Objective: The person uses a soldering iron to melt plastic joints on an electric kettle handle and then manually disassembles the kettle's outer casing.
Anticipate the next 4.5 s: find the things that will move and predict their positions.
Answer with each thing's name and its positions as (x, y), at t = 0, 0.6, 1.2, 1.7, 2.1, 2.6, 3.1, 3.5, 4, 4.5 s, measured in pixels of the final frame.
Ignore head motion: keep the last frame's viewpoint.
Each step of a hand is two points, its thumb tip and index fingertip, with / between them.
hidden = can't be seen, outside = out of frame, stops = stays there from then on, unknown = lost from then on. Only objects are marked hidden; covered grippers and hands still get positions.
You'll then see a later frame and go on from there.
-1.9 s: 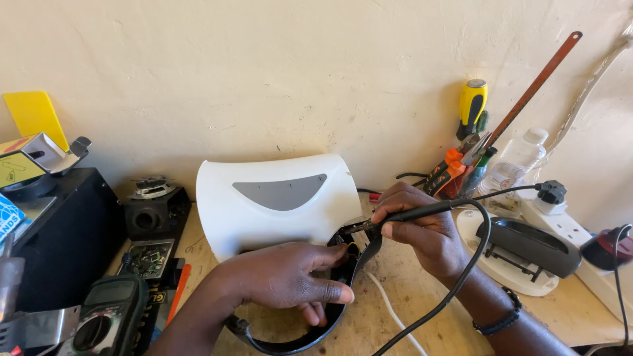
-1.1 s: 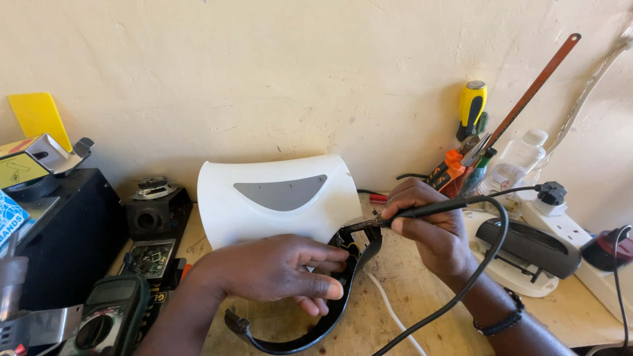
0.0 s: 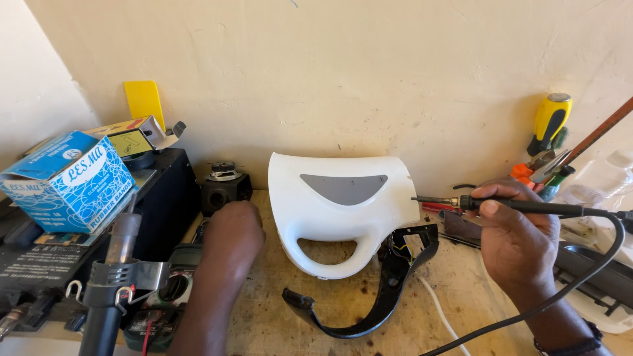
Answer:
black soldering iron: (492, 205) (485, 206) (487, 205) (495, 201) (496, 206) (488, 213) (471, 219) (468, 221) (465, 221) (472, 219)
black curved kettle handle cover: (384, 307) (384, 307) (384, 307) (384, 307) (384, 307) (384, 307) (409, 270) (413, 270) (422, 268) (423, 267)
left hand: (240, 232)/(253, 238) (252, 251)/(262, 249) (268, 259)/(266, 254) (263, 233)/(256, 230) (272, 221)/(272, 218) (355, 237)/(366, 228) (391, 286)/(390, 279) (393, 282)/(392, 273) (402, 283)/(393, 275) (390, 280)/(397, 257)
right hand: (490, 207)/(481, 195) (484, 211)/(474, 196) (485, 209)/(476, 196) (493, 206)/(483, 191) (492, 213)/(483, 199) (483, 219)/(470, 214) (461, 223)/(453, 218) (457, 225)/(449, 220) (452, 224)/(445, 221) (459, 222)/(452, 218)

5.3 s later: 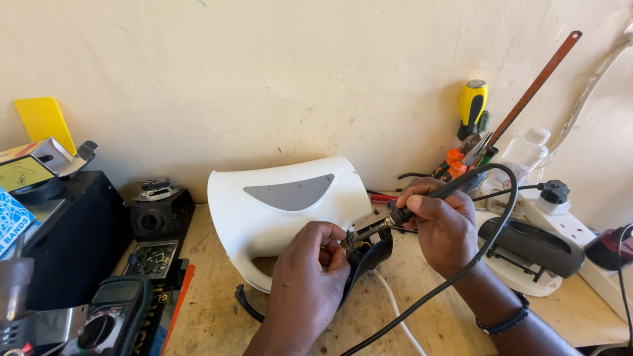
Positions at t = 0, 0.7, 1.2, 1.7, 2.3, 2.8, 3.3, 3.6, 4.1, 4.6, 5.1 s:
black soldering iron: (415, 205) (414, 209) (415, 208) (479, 179) (492, 187) (491, 190) (489, 190) (492, 190) (491, 193) (455, 204) (455, 199)
brown sandpaper piece: (413, 216) (413, 216) (413, 216) (413, 216) (413, 216) (413, 216) (413, 202) (410, 203) (414, 221) (407, 227) (403, 227)
short solder wire: (338, 243) (339, 242) (337, 244) (329, 203) hidden hidden hidden hidden hidden hidden hidden
left hand: (339, 256)/(342, 238) (339, 254)/(344, 237) (341, 250)/(345, 236) (348, 204)/(352, 185) (395, 281)/(418, 268) (440, 268)/(433, 224) (429, 224)/(413, 192) (414, 216)/(400, 191) (429, 260)/(405, 216) (431, 266)/(387, 228) (430, 268)/(387, 230)
right hand: (417, 204)/(400, 203) (414, 208)/(399, 205) (417, 216)/(403, 205) (467, 187)/(460, 175) (473, 194)/(470, 184) (477, 198)/(469, 191) (473, 194)/(466, 185) (475, 193)/(469, 185) (478, 195)/(471, 191) (452, 214)/(445, 209) (451, 199)/(445, 204)

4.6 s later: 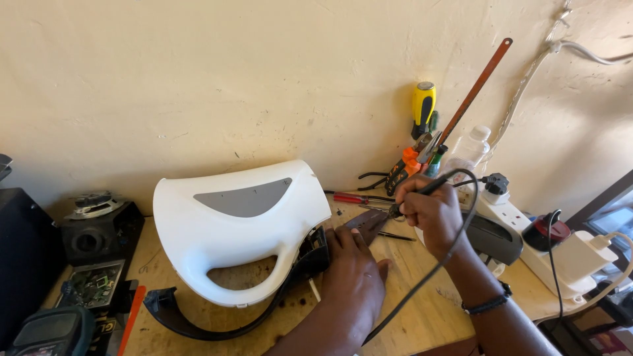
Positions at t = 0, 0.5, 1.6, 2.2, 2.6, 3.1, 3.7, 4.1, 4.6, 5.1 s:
black soldering iron: (409, 202) (409, 197) (405, 197) (404, 202) (408, 192) (427, 183) (424, 176) (413, 177) (414, 190) (419, 188)
left hand: (391, 261)/(348, 228) (390, 264)/(348, 230) (388, 263)/(350, 233) (390, 267)/(347, 238) (387, 265)/(347, 239) (387, 264)/(352, 224) (375, 265)/(363, 244) (346, 266)/(351, 272) (368, 275)/(359, 284) (335, 258)/(345, 265)
right hand: (407, 211)/(400, 207) (405, 197)/(400, 201) (407, 202)/(404, 201) (404, 213)/(400, 210) (407, 201)/(403, 196) (420, 186)/(423, 180) (425, 178)/(429, 167) (411, 179)/(422, 171) (409, 193)/(418, 186) (411, 191)/(421, 184)

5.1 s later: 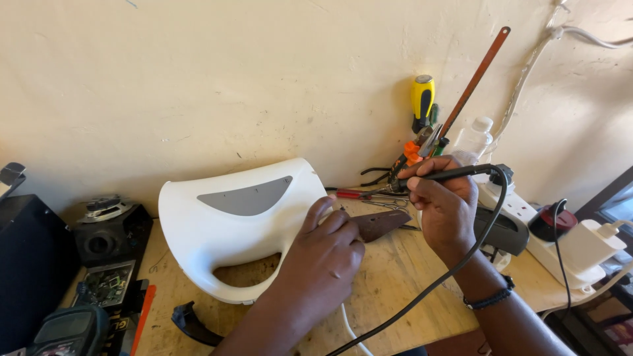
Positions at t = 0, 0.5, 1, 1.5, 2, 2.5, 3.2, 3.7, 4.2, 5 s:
black soldering iron: (420, 181) (419, 182) (419, 180) (421, 180) (416, 170) (374, 181) (364, 192) (362, 192) (357, 195) (355, 196)
white electric kettle body: (243, 222) (243, 222) (243, 222) (243, 222) (237, 220) (214, 230) (214, 227) (222, 229) stops
black curved kettle handle cover: (203, 333) (203, 333) (203, 333) (203, 333) (203, 333) (284, 291) (271, 300) (278, 301) (308, 271) (321, 267)
left hand: (338, 252)/(348, 259) (364, 263)/(358, 275) (374, 258)/(363, 246) (343, 215)/(344, 214) (319, 186)/(326, 179) (302, 191)/(303, 177) (303, 196)/(305, 186) (330, 251)/(306, 269) (303, 265)/(324, 254) (300, 283)/(317, 269)
right hand: (413, 184)/(423, 177) (413, 185)/(422, 177) (413, 184)/(422, 177) (415, 182)/(424, 174) (418, 170)/(425, 161) (365, 184)/(373, 175) (350, 196)/(356, 189) (349, 197)/(354, 192) (346, 198)/(350, 193) (344, 199)/(348, 194)

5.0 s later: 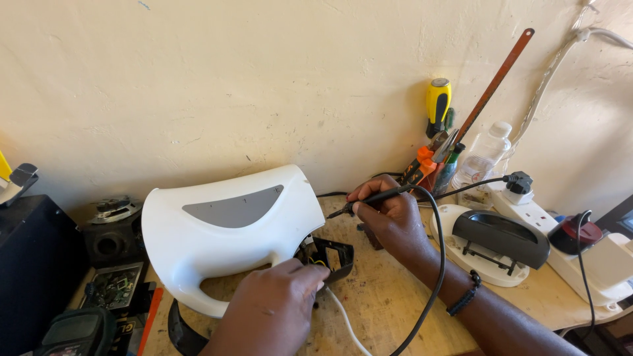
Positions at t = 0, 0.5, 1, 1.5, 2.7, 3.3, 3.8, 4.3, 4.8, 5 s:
black soldering iron: (368, 202) (367, 202) (368, 203) (367, 201) (372, 194) (385, 188) (376, 195) (370, 197) (372, 200) (378, 197)
left hand: (309, 290)/(327, 277) (306, 276)/(296, 288) (314, 265)/(297, 284) (310, 263)/(298, 284) (306, 264)/(300, 282) stops
right hand: (357, 205)/(361, 200) (356, 206)/(359, 204) (355, 207)/(358, 203) (354, 207)/(357, 202) (357, 200)/(362, 194) (387, 178)/(397, 183) (378, 184)/(384, 195) (370, 188)/(376, 192) (373, 189)/(381, 193) (378, 187)/(386, 192)

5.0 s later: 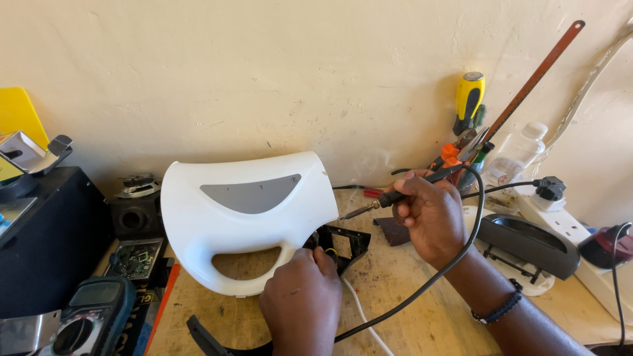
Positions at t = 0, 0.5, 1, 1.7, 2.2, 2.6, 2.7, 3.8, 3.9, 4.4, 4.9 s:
black soldering iron: (401, 193) (400, 196) (397, 198) (397, 198) (414, 199) (427, 219) (425, 222) (415, 231) (414, 231) (425, 222) (383, 210)
black curved kettle handle cover: (346, 263) (345, 264) (346, 264) (345, 264) (345, 264) (334, 266) (333, 267) (336, 268) (336, 267) (338, 265) (341, 264)
right hand: (402, 183)/(410, 188) (399, 189)/(406, 192) (396, 191)/(402, 191) (396, 193)/(402, 191) (410, 197)/(415, 190) (421, 223)/(424, 210) (416, 227)/(422, 215) (406, 238)/(412, 227) (406, 238)/(411, 227) (423, 222)/(428, 212) (386, 209)/(387, 202)

